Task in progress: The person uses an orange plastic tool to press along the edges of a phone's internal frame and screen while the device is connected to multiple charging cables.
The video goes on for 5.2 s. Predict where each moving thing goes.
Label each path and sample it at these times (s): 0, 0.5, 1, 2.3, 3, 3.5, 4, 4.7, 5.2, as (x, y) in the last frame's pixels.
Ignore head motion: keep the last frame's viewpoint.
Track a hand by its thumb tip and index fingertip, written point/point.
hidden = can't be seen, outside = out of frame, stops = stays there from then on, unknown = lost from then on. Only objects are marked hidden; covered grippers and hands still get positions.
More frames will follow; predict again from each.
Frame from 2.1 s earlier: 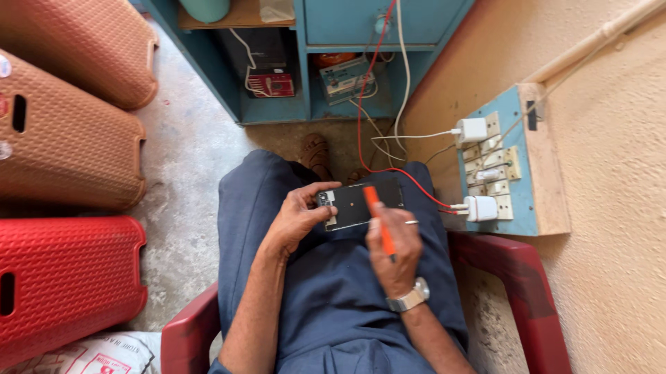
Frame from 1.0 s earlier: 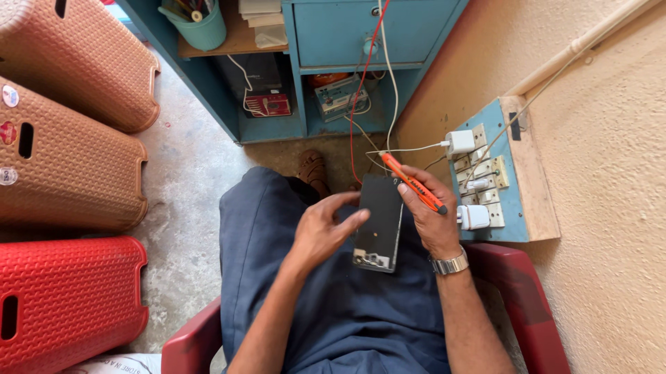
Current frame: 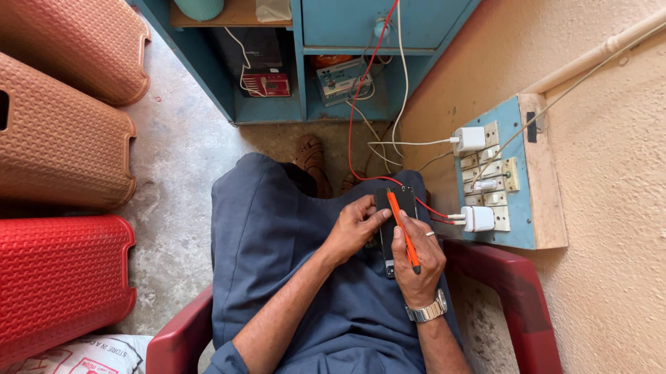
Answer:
orange plastic tool: (403, 230) (392, 232) (399, 231) (393, 231) (391, 231) (395, 229) (390, 229) (416, 219) (413, 227)
black phone frame and screen assembly: (398, 231) (398, 229) (398, 231) (397, 229) (397, 230) (397, 230) (395, 229) (396, 227) (379, 234)
right hand: (400, 229)/(403, 211) (386, 230)/(387, 212) (394, 230)/(397, 213) (388, 228)/(391, 211) (387, 229)/(391, 212) (390, 228)/(393, 210) (384, 227)/(387, 207) (411, 218)/(414, 200) (408, 223)/(412, 208)

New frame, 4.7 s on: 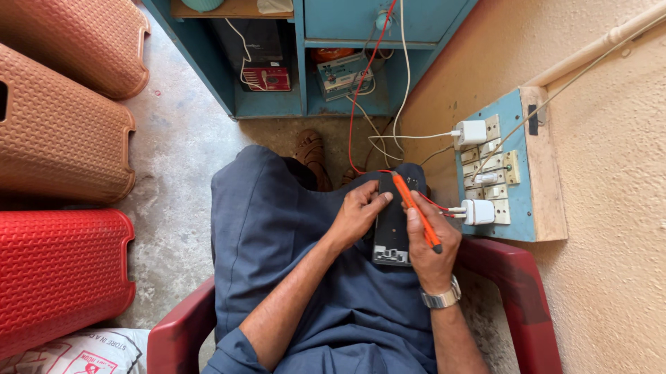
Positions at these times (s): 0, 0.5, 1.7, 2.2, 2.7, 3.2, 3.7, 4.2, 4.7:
orange plastic tool: (417, 212) (414, 221) (406, 221) (403, 222) stops
black phone frame and screen assembly: (396, 220) (380, 227) stops
left hand: (390, 193)/(382, 200) (385, 200)/(393, 197) stops
right hand: (412, 211)/(415, 193) (409, 217)/(413, 201) (402, 217)/(406, 202) (400, 218)/(402, 202) stops

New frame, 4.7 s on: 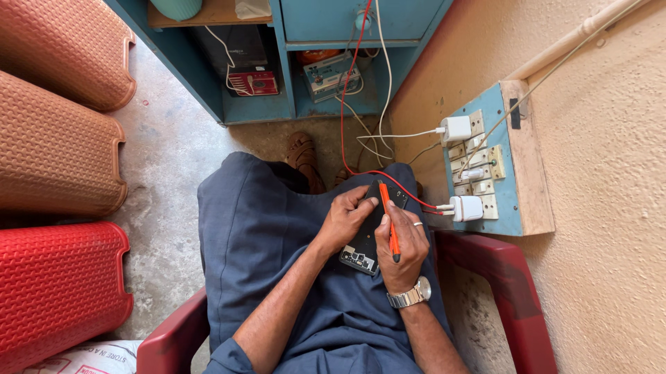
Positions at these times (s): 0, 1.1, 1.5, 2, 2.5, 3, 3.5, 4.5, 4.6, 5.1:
orange plastic tool: (389, 221) (398, 215) (398, 213) (396, 213) (394, 213) (403, 220) (397, 220) (394, 222) (403, 216) (403, 216)
black phone frame and screen assembly: (373, 229) (378, 225) (377, 223) (376, 222) (376, 222) (360, 225) (355, 225) (355, 223) (355, 223) (381, 216)
left hand: (375, 200)/(383, 192) (365, 180)/(361, 177) (367, 183)/(363, 177) (372, 188)/(366, 185) (362, 203)/(348, 193) (368, 208)/(376, 188) (366, 208)/(375, 190) (366, 208)/(378, 189) (368, 209)/(379, 189) (379, 208)/(370, 194)

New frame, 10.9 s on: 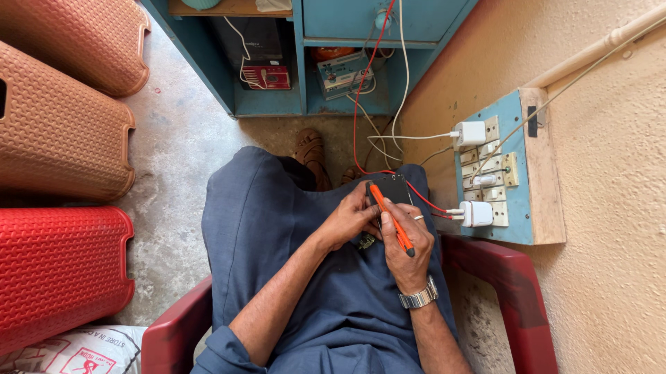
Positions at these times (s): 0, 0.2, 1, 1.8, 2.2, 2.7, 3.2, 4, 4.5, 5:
orange plastic tool: (392, 219) (392, 219) (400, 213) stops
left hand: (384, 204)/(386, 185) (381, 203)/(384, 182) (369, 179)/(363, 175) (359, 174)/(350, 172) (382, 197)/(380, 188) (385, 198)/(387, 192) (385, 198)/(388, 186) (384, 198)/(387, 189) (384, 198)/(388, 192) (384, 199)/(388, 185)
right hand: (386, 215)/(388, 199) (384, 216)/(386, 200) (394, 207)/(398, 193) (399, 206)/(403, 191) (397, 209)/(400, 193) stops

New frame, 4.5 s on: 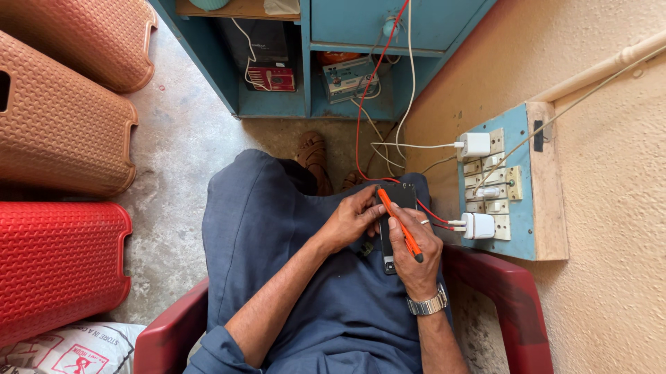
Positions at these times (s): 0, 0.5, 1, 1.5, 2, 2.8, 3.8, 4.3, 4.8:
left hand: (386, 206)/(390, 201) (386, 207)/(390, 193) (387, 207)/(389, 198) (388, 207)/(391, 196) (387, 207)/(390, 196) (390, 185)/(384, 184) (383, 220)/(380, 207) stops
right hand: (392, 220)/(395, 204) (396, 219)/(400, 204) (389, 221)/(392, 204) (403, 219)/(408, 205) (398, 220)/(402, 206) (406, 219)/(412, 204) (386, 223)/(391, 204) (383, 226)/(385, 208) (396, 222)/(400, 206)

